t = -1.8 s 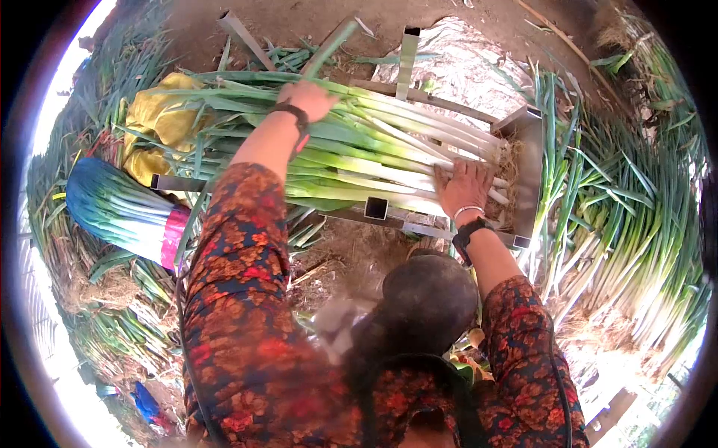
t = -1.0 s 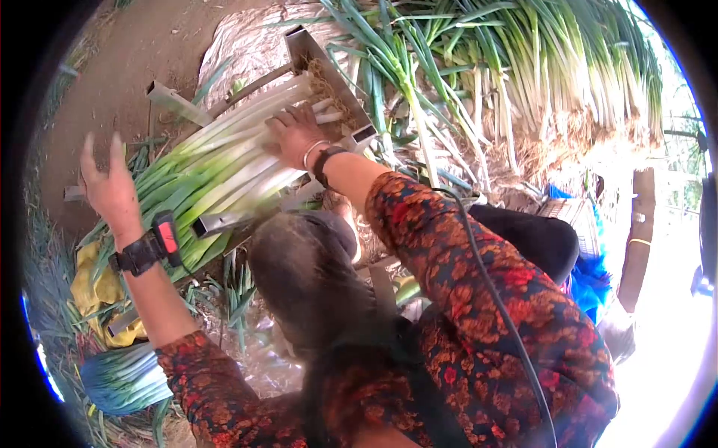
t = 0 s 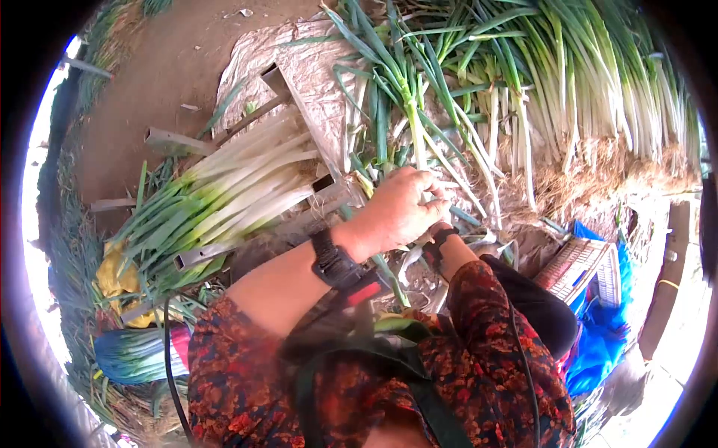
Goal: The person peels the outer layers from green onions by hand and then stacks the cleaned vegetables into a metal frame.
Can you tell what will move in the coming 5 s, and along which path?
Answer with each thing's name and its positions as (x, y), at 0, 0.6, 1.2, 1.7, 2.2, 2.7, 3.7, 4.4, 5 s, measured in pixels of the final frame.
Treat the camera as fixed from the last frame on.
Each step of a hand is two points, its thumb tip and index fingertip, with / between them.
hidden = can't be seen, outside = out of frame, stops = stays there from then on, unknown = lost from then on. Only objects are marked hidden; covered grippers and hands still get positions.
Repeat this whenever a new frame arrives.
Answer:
single green onion: (414, 120) (427, 140) (167, 199) (142, 199) (193, 169) (195, 165) hidden hidden hidden
small bunch of green onions: hidden hidden hidden hidden hidden hidden (474, 125) (457, 145) (432, 130)
left hand: (441, 206)/(438, 194) (426, 173)/(451, 150) (126, 213)/(132, 212) (129, 210)/(123, 201) (184, 175)/(183, 168) (170, 167)/(166, 157) (431, 183)/(432, 177) (448, 186)/(449, 184) (397, 128)/(398, 123)
right hand: (422, 209)/(429, 206) (485, 297)/(473, 290) (366, 310)/(367, 279) (224, 150)/(225, 139) (269, 119)/(275, 118) (221, 162)/(224, 156) (491, 160)/(493, 160) (491, 210)/(494, 206) (453, 201)/(462, 198)

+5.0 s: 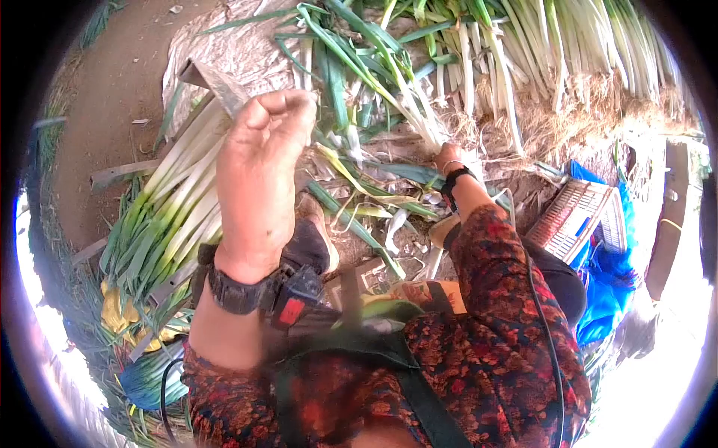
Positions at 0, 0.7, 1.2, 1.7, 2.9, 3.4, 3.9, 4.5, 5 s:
small bunch of green onions: (387, 84) (153, 385) (108, 405) (104, 261) (124, 231) (137, 213) hidden hidden hidden
left hand: (308, 109)/(311, 99) (320, 93)/(359, 103) (117, 199)/(130, 170) (108, 267)/(119, 260) (122, 252)/(111, 237) (169, 216)/(159, 201) (135, 216)/(134, 212) (133, 277)/(131, 281) (146, 234)/(138, 224)
right hand: (432, 154)/(442, 149) (357, 287)/(332, 279) (352, 297)/(357, 269) (160, 189)/(149, 176) (161, 161)/(151, 156) (196, 178)/(200, 144) unknown

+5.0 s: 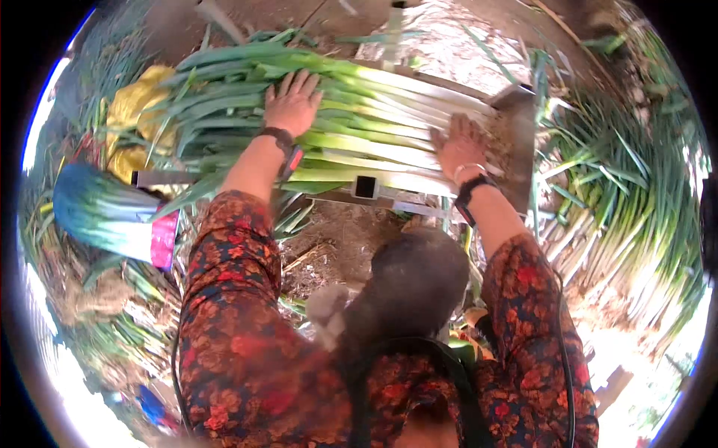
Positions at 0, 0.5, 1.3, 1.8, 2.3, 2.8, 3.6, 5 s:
small bunch of green onions: hidden hidden (575, 175) (575, 175) (592, 213) (569, 207) (590, 211) (575, 299)
left hand: (317, 95)/(313, 77) (453, 13)/outside (590, 215)/(589, 206) (591, 209)/(588, 208) (599, 220)/(596, 220) (601, 253)/(599, 252) (597, 264)/(596, 263) (575, 271)/(552, 260)
right hand: (436, 131)/(458, 114) (443, 294)/(445, 286) (489, 190)/(500, 182) (516, 181)/(518, 189) (566, 248)/(563, 251) (509, 262)/(507, 265) (569, 248)/(568, 252) (499, 351)/(497, 344)

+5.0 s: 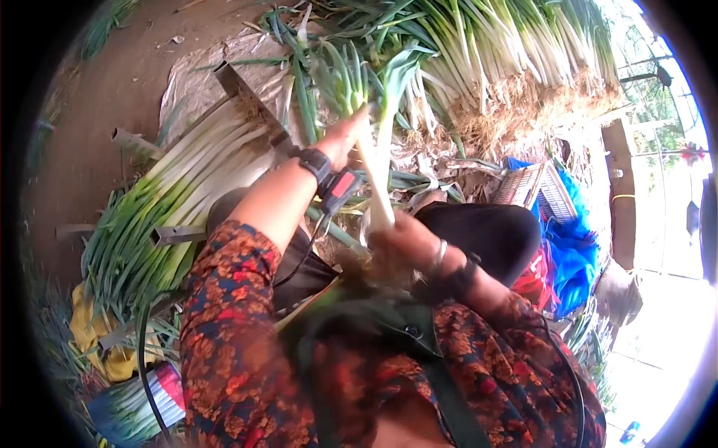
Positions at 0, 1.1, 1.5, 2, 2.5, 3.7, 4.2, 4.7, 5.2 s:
small bunch of green onions: (371, 123) (187, 111) (64, 227) (126, 219) (132, 179) (142, 192) hidden hidden hidden
left hand: (371, 107)/(365, 123) (155, 96)/(186, 72) (49, 277)/(51, 233) (150, 226)/(124, 205) (148, 183)/(133, 165) (148, 166)/(141, 172) (109, 213)/(104, 213) (108, 209)/(106, 210) (135, 203)/(126, 192)
right hand: (372, 232)/(370, 229) (380, 180)/(372, 145) (190, 149)/(169, 132) (216, 126)/(209, 125) (210, 103)/(206, 99) (191, 149)/(196, 119) unknown

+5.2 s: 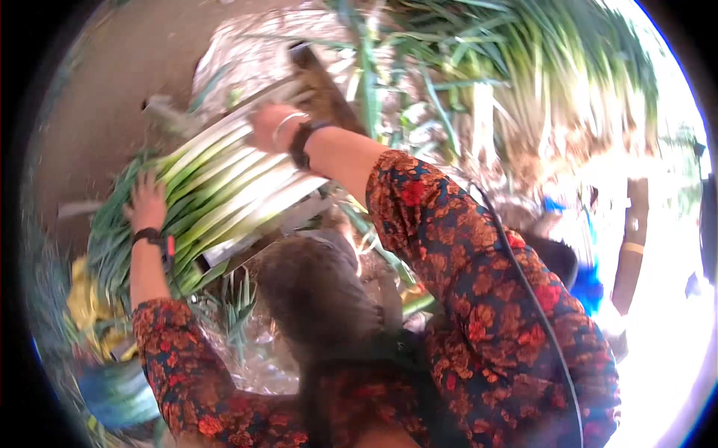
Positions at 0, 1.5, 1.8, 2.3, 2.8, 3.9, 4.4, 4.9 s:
small bunch of green onions: hidden (527, 89) (527, 89) (524, 102) (521, 95) (510, 134) (561, 181) (501, 134)
left hand: (160, 187)/(150, 171) (471, 145)/(471, 140) (479, 146)/(477, 146) (470, 156)/(473, 148) (489, 166)/(490, 161) (457, 119)/(444, 116) (495, 118)/(491, 123) (500, 153)/(481, 134)
right hand: (250, 139)/(258, 125) (485, 100)/(486, 106) (498, 152)/(501, 158) (503, 178)/(512, 174) (472, 152)/(477, 152) (439, 179)/(424, 175) (512, 284)/(475, 264) (483, 77)/(483, 88)

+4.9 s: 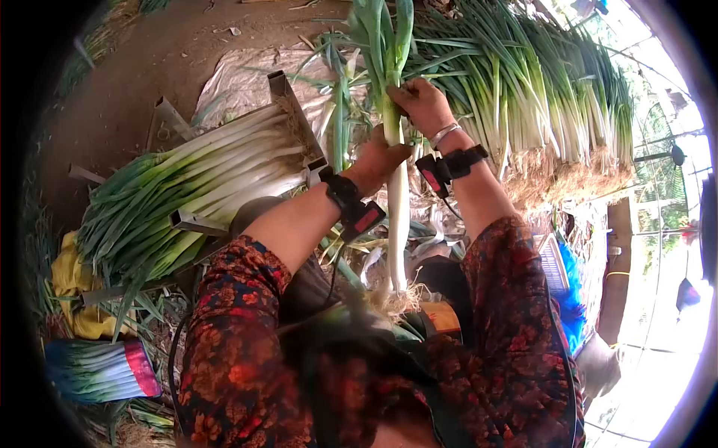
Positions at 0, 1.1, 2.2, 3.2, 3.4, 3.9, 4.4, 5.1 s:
small bunch of green onions: (392, 118) (373, 125) (318, 103) (140, 149) (120, 196) (185, 218) stops
left hand: (410, 144)/(401, 135) (369, 99)/(376, 86) (356, 108)/(368, 96) (91, 145)/(103, 121) (96, 204)/(102, 193) (200, 216)/(177, 203) (166, 232)/(165, 230) (177, 217)/(171, 214)
right hand: (394, 87)/(401, 98) (413, 225)/(399, 222) (401, 235)/(396, 211) (295, 181)/(284, 147) (252, 163)/(235, 145) (290, 159)/(285, 151) (290, 166)/(289, 161) (246, 194)/(247, 161)

